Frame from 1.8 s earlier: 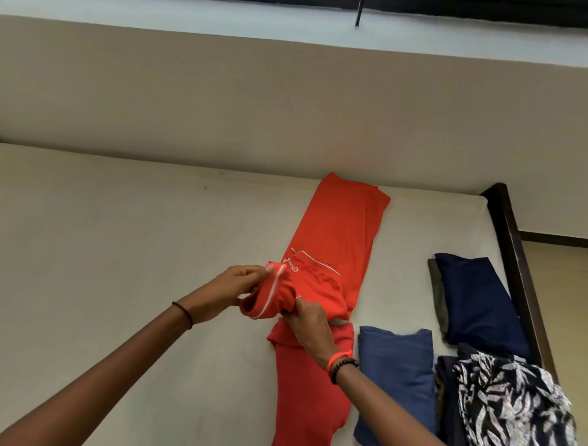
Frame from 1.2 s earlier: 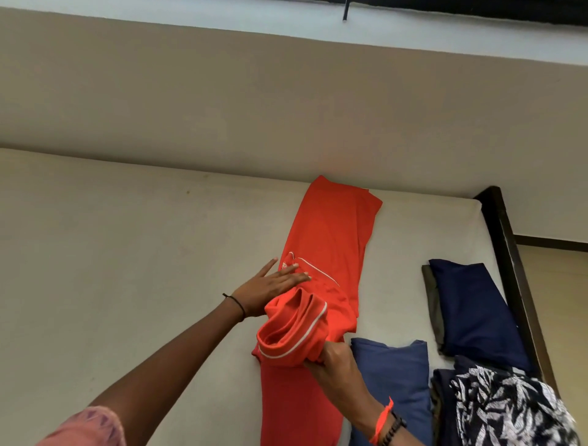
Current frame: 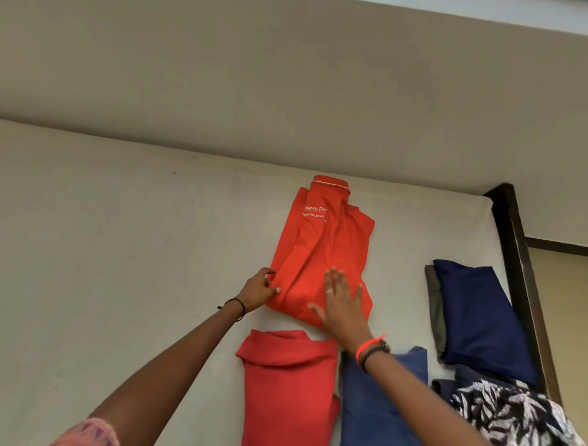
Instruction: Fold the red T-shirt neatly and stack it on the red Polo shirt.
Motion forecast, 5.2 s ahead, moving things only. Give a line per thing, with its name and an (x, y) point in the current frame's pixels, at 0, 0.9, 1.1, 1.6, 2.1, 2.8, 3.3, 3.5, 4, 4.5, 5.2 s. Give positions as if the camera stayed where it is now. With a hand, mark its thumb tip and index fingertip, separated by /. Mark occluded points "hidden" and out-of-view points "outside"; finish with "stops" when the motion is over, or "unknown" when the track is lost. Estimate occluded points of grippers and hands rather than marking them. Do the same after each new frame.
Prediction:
bright red T-shirt: (322, 253) (321, 270) (314, 302) (319, 269) (317, 270) (313, 264) (311, 280) (319, 305) (305, 432) (290, 411) (289, 409)
left hand: (279, 291)/(273, 272) (287, 308)/(289, 298) (285, 315)/(289, 308) (293, 228)/(286, 212) (296, 269)/(291, 294) (307, 267)/(300, 261) (306, 265)/(306, 256) (307, 283)/(313, 280) (280, 403)/(296, 390) (274, 409)/(261, 362) (284, 439)/(278, 389)
right hand: (309, 321)/(329, 284) (333, 325)/(326, 302) (339, 328)/(343, 335) (356, 246)/(352, 233) (311, 274)/(314, 243) (309, 269)/(321, 240) (316, 272)/(340, 243) (335, 301)/(340, 263) outside/(318, 411) (315, 425)/(332, 379) (294, 438)/(307, 392)

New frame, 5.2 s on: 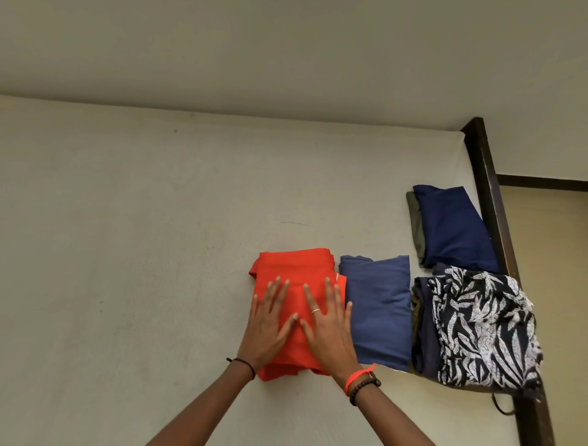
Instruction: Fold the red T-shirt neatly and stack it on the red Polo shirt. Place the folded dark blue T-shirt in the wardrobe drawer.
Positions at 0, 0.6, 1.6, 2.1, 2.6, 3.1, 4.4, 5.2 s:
folded slate blue T-shirt: (379, 309) (379, 309) (379, 309) (379, 309) (385, 304) (434, 299) outside outside
left hand: (296, 316)/(287, 283) (302, 317)/(294, 291) (396, 319)/(378, 285) (387, 321)/(371, 288) (391, 322)/(373, 286) (412, 280)/(375, 253) outside outside
right hand: (304, 316)/(311, 282) (309, 320)/(311, 289) (397, 308)/(406, 305) (375, 302)/(382, 301) (385, 303)/(390, 297) (444, 289)/(438, 278) outside outside

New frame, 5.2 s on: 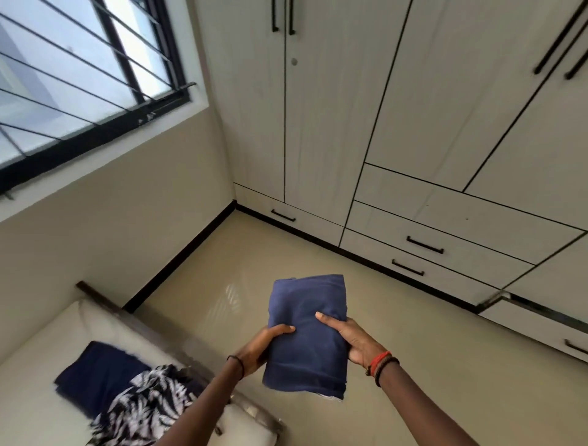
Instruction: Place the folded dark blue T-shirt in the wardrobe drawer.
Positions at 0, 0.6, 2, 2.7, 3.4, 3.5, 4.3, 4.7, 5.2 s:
folded slate blue T-shirt: (308, 335) (378, 274) (405, 239) (395, 233) (408, 222) (409, 220) (409, 233) (408, 238) (407, 249)
wide wardrobe drawer with black handle: (432, 246) (432, 246) (434, 249) (428, 254) (437, 273) (436, 274) (429, 281) (427, 283) (425, 288)
left hand: (305, 328)/(305, 324) (376, 258)/(371, 264) (402, 234)/(398, 236) (392, 229)/(388, 229) (403, 218)/(401, 220) (404, 216)/(402, 218) (403, 230)/(401, 229) (401, 235)/(400, 235) (400, 247)/(399, 245)
right hand: (318, 316)/(318, 315) (388, 259)/(384, 263) (430, 249)/(427, 244) (423, 248)/(420, 247) (416, 273)/(414, 275) (416, 277)/(411, 278) (408, 294)/(406, 296) (408, 304)/(404, 306) (402, 320)/(400, 322)

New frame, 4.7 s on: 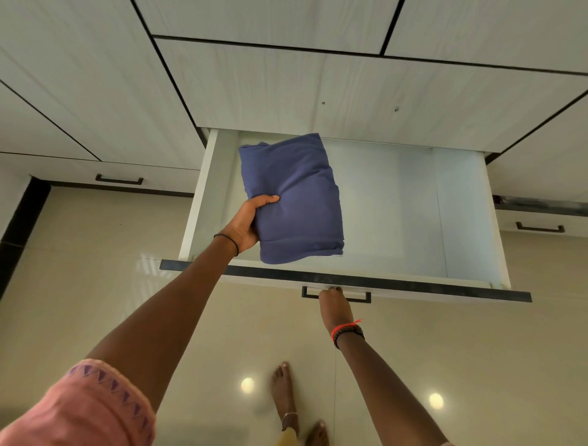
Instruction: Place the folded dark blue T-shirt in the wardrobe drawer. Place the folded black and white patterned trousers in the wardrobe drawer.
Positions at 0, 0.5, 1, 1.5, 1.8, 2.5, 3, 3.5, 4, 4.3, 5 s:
folded slate blue T-shirt: (294, 199) (296, 222) (301, 251) (291, 258) (282, 230) (275, 237) (269, 204) (266, 191) (261, 187) stops
wide wardrobe drawer with black handle: (354, 221) (353, 225) (356, 235) (351, 244) stops
left hand: (280, 197)/(279, 194) (282, 225)/(281, 219) (286, 257)/(287, 248) (276, 259)/(275, 252) (264, 229)/(269, 223) (264, 218)/(266, 223) (256, 191)/(255, 191) (247, 206)/(238, 186) (244, 206)/(232, 187) (238, 195)/(229, 189) (45, 341)/(44, 338)
right hand: (328, 297)/(324, 297) (324, 327)/(322, 326) (323, 360)/(322, 357) (314, 379)/(314, 387) (335, 282)/(333, 291) (299, 209)/(285, 217) (277, 197)/(276, 190) (278, 201)/(279, 183) (272, 200)/(283, 185) (250, 204)/(267, 189) (102, 314)/(121, 280)

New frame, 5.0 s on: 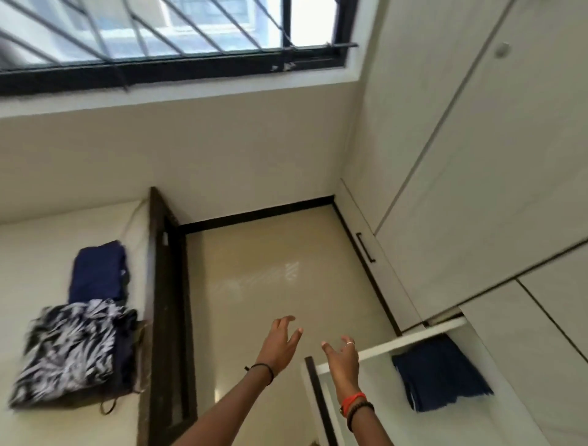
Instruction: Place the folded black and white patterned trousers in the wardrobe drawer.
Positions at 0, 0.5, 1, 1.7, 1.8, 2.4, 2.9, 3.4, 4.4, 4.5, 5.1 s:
black and white patterned trousers stack: (78, 354) (78, 354) (78, 354) (82, 353) (87, 354) (82, 355) (66, 352) (125, 328) (373, 407) (392, 423) outside
left hand: (302, 327)/(296, 318) (113, 380)/(111, 372) (37, 387)/(35, 385) (37, 354)/(13, 366) (46, 350)/(27, 360) (43, 357)/(49, 364) (27, 350)/(34, 359) (88, 320)/(97, 325) (359, 386)/(348, 381) (382, 402)/(368, 394) outside/(428, 442)
right hand: (324, 347)/(341, 339) (148, 377)/(176, 361) (64, 368)/(105, 364) (60, 349)/(108, 351) (66, 349)/(112, 351) (77, 349)/(93, 349) (64, 344)/(83, 343) (116, 327)/(140, 329) (399, 431)/(396, 424) outside/(415, 445) outside

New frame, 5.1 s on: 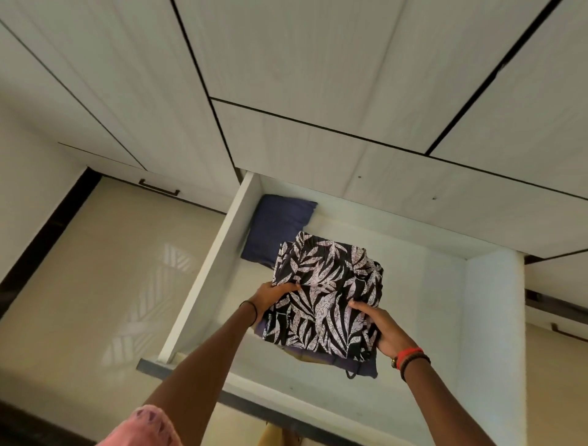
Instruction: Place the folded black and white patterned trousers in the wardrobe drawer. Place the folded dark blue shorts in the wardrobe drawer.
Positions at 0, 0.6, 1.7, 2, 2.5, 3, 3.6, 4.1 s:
black and white patterned trousers stack: (324, 299) (346, 253) (351, 255) (351, 255) (351, 255) hidden hidden hidden
left hand: (306, 287)/(295, 291) (330, 246)/(322, 245) (302, 261)/(290, 257) (259, 285)/(249, 280) (75, 407)/(72, 405) outside outside outside
right hand: (348, 305)/(345, 304) (366, 260)/(363, 260) (338, 273)/(353, 272) (301, 294)/(310, 286) (139, 370)/(148, 353) outside outside outside

